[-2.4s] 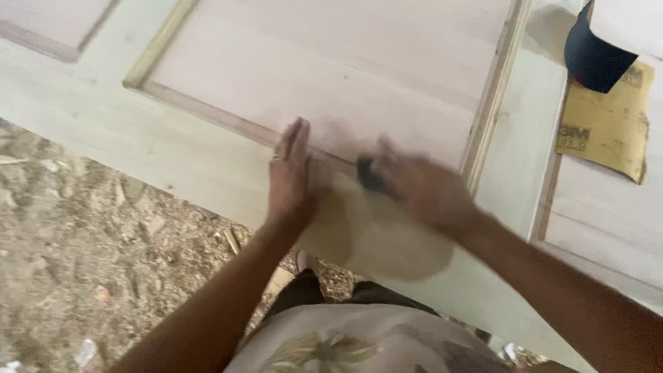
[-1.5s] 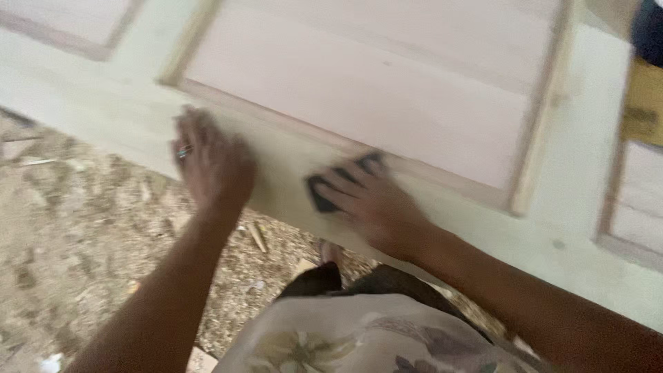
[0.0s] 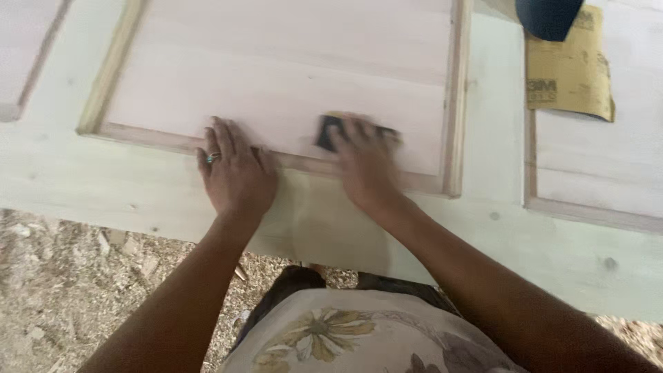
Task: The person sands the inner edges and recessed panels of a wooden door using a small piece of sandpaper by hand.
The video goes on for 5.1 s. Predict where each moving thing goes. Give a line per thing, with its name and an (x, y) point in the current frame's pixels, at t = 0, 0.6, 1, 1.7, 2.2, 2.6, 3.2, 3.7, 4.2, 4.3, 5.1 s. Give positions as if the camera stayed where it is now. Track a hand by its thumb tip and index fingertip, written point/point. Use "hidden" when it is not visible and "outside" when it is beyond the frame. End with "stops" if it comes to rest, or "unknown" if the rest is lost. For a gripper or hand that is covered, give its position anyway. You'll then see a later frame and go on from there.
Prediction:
folded black sandpaper: (352, 135) (352, 128) (377, 121) (285, 107) (223, 95) (212, 38) (196, 51) (175, 128) (201, 79) outside (195, 92)
left hand: (260, 150)/(224, 123) (266, 157)/(238, 126) (303, 147)/(281, 117) (240, 72)/(269, 87) (195, 136)/(182, 114) (166, 149)/(162, 123) (132, 126)/(112, 103) (127, 124)/(111, 105) (147, 130)/(110, 106) (149, 130)/(135, 108) (134, 131)/(110, 109)
right hand: (342, 159)/(341, 128) (351, 145)/(346, 120) (364, 141)/(367, 117) (277, 124)/(268, 90) (237, 125)/(207, 89) (224, 64)/(200, 60) (207, 70)/(204, 68) (201, 121)/(208, 118) (219, 81)/(210, 86) (232, 25)/(216, 31) (216, 97)/(219, 102)

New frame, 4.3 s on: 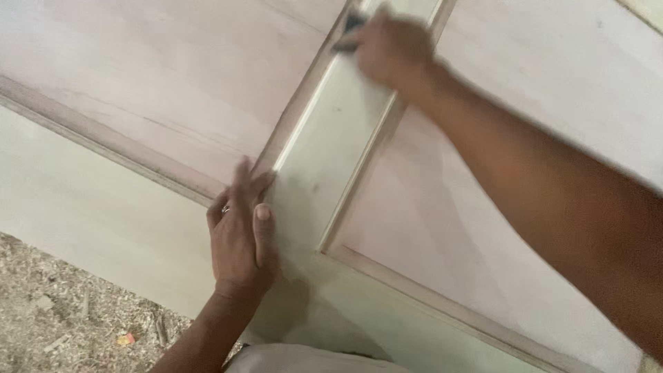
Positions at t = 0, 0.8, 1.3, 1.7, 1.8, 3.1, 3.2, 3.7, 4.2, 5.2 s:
folded black sandpaper: (352, 32) (290, 131) (307, 121) (332, 88) (323, 103) (420, 215) (440, 220) (422, 201) (350, 177) (270, 170)
left hand: (258, 205)/(236, 157) (244, 207)/(209, 155) (242, 214)/(238, 161) (248, 216)/(249, 169) (246, 215)/(244, 167) (250, 173)/(243, 169) (244, 170)/(241, 167) (266, 173)/(270, 167) (268, 195)/(268, 187) (240, 214)/(251, 188)
right hand: (353, 67)/(329, 65) (312, 144)/(310, 146) (307, 156)/(313, 147) (324, 119)/(309, 108) (324, 144)/(312, 124) (414, 242)/(406, 210) (431, 243)/(430, 205) (419, 209)/(420, 194) (339, 158)/(332, 167) (289, 169)/(279, 170)

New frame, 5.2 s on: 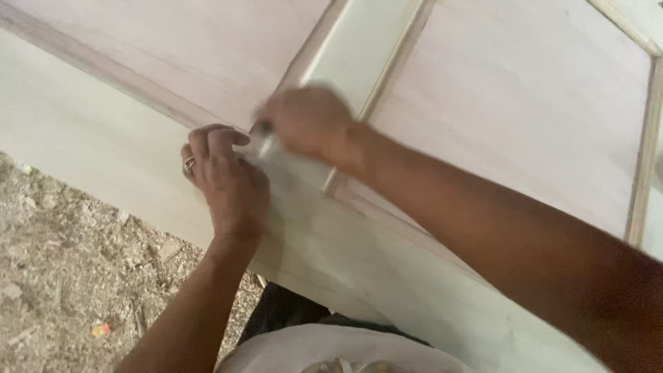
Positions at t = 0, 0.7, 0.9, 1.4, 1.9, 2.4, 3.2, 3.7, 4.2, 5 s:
folded black sandpaper: (263, 128) (259, 146) (270, 154) (372, 146) (520, 171) (578, 210) (625, 209) (632, 217) outside outside
left hand: (234, 168)/(245, 143) (240, 160)/(245, 137) (250, 157)/(256, 133) (293, 148)/(292, 144) (465, 187)/(472, 176) (581, 199)/(550, 195) (631, 199)/(608, 194) (631, 207)/(616, 213) (636, 229)/(649, 197) (617, 176)/(654, 146)
right hand: (281, 127)/(272, 129) (276, 140)/(270, 140) (282, 146)/(275, 142) (360, 165)/(381, 134) (495, 182)/(550, 145) (569, 204)/(581, 187) (641, 196)/(643, 178) (642, 225)/outside (582, 267)/(646, 217) outside

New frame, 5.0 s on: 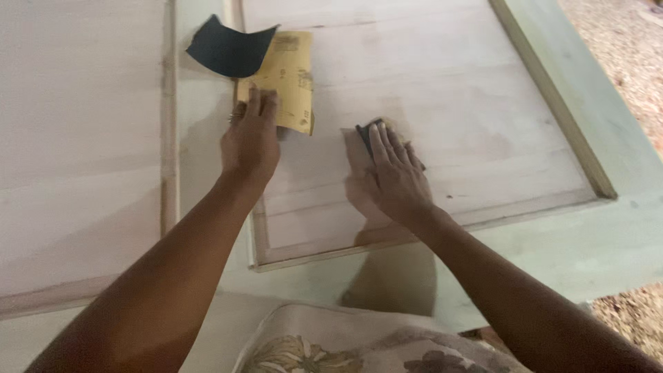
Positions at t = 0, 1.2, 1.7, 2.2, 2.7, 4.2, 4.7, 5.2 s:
folded black sandpaper: (381, 141) (316, 140) (327, 147) (288, 163) (402, 126) (318, 172) (473, 162) (459, 145)
yellow 3M sandpaper sheet: (278, 83) (164, 139) stops
left hand: (264, 133)/(270, 95) (294, 140)/(293, 139) (259, 166)/(242, 137) (256, 169)/(249, 137) (254, 165)/(249, 136) (261, 175)/(253, 142) (305, 205)/(287, 159) (259, 190)/(250, 158)
right hand: (367, 168)/(377, 130) (323, 121)/(305, 118) (322, 163)/(315, 138) (291, 174)/(293, 137) (385, 143)/(389, 114) (315, 194)/(314, 157) (419, 185)/(456, 139) (414, 174)/(419, 129)

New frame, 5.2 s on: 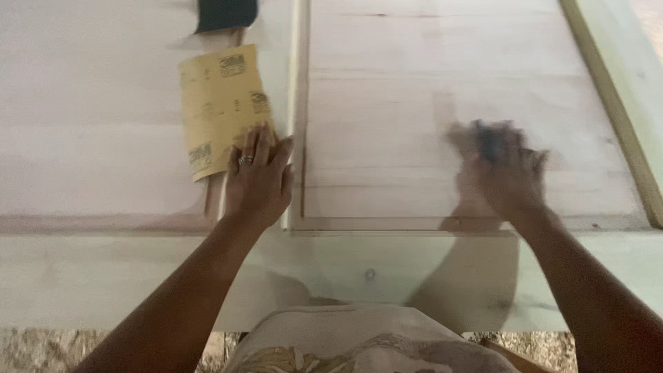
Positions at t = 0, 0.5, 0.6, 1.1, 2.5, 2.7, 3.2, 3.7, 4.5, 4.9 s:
folded black sandpaper: (495, 144) (360, 131) (380, 109) (319, 135) hidden (295, 168) hidden hidden (298, 144) (292, 97)
left hand: (291, 169)/(286, 138) (280, 168)/(278, 137) (283, 169)/(280, 138) (280, 168)/(279, 134) (272, 147)/(272, 119) (277, 145)/(271, 112) (288, 155)/(269, 111) (280, 151)/(273, 112) (272, 147)/(271, 114) (272, 144)/(272, 111)
right hand: (444, 170)/(455, 125) (347, 161)/(337, 132) (358, 126)/(367, 92) (315, 143)/(327, 137) (293, 150)/(297, 135) (293, 178)/(299, 175) (298, 56)/(300, 43) (296, 75)/(300, 62) (295, 125)/(302, 124) (292, 76)/(295, 73)

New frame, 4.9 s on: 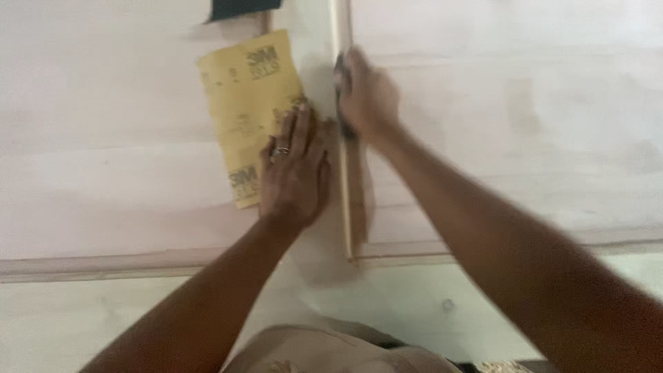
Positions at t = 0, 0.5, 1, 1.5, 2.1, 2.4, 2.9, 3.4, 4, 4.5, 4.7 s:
folded black sandpaper: (343, 93) (348, 130) (352, 171) (356, 224) (492, 253) (344, 260) (506, 239) (526, 245) (520, 245) (431, 251) (506, 244)
left hand: (327, 156)/(324, 116) (329, 152)/(329, 116) (325, 156)/(319, 117) (323, 165)/(322, 126) (359, 186)/(330, 143) (358, 186)/(333, 143) (397, 255)/(377, 174) (396, 262)/(370, 171) (411, 259)/(376, 170) (420, 260)/(422, 214) (424, 264)/(423, 241)
right hand: (343, 68)/(345, 63) (350, 107)/(352, 100) (351, 141)/(355, 122) (361, 230)/(359, 220) (501, 253)/(488, 248) (367, 268)/(360, 249) (510, 243)/(498, 235) (528, 243)/(513, 236) (536, 245)/(524, 239) (450, 248)/(439, 235) (522, 237)/(493, 241)

